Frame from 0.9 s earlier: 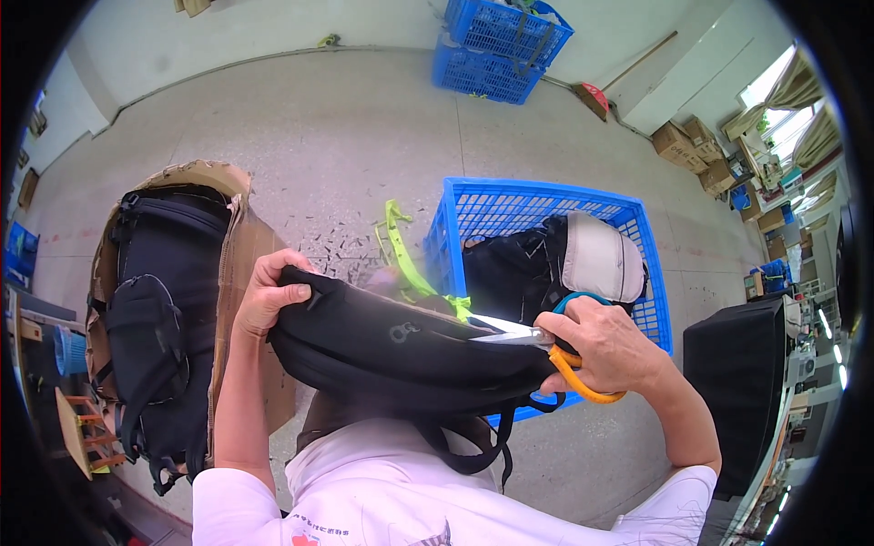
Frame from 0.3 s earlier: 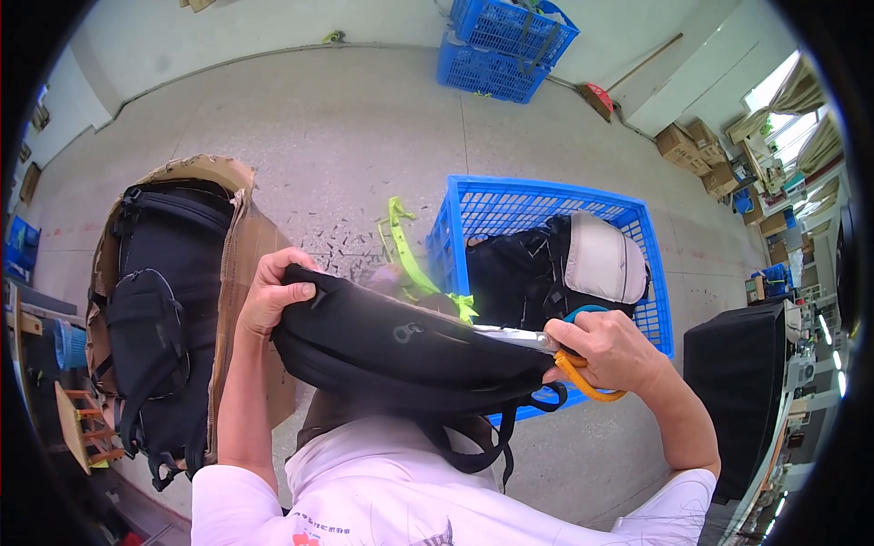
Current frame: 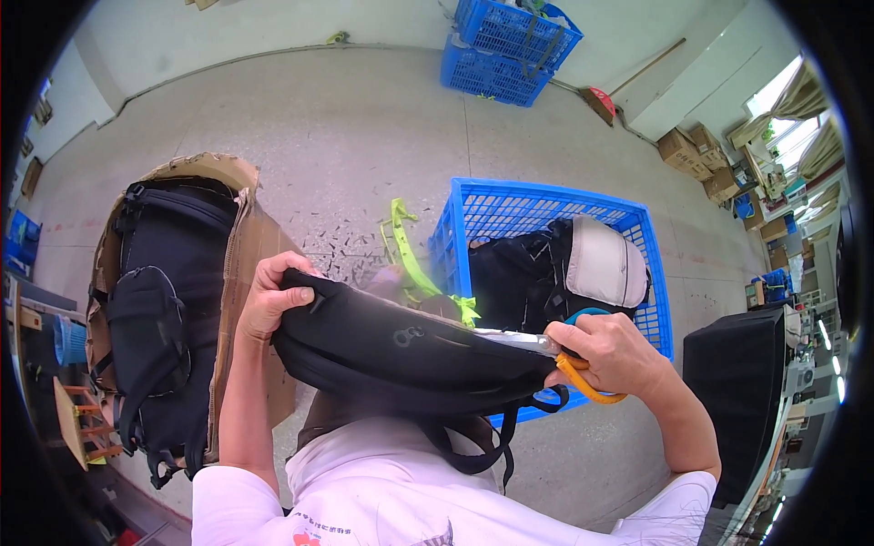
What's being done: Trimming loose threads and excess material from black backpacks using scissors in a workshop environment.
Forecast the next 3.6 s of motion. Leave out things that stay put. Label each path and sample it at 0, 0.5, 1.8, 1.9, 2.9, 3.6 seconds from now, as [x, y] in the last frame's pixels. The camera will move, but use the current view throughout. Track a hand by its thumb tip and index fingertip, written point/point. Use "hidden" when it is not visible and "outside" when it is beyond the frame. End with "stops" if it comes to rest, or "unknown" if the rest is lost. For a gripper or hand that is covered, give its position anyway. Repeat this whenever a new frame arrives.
black backpack: [411, 359] [408, 361] [393, 361] [393, 361] [389, 366] [361, 393]
scissors with orange and teal handles: [553, 347] [544, 345] [515, 338] [511, 335] [499, 319] [408, 336]
left hand: [315, 297]/[310, 277] [317, 303]/[311, 283] [315, 315]/[308, 293] [315, 315]/[309, 292] [335, 318]/[322, 280] [341, 360]/[308, 292]
right hand: [543, 383]/[558, 348] [532, 388]/[551, 349] [509, 381]/[523, 341] [506, 380]/[521, 338] [495, 372]/[494, 310] [416, 408]/[409, 328]

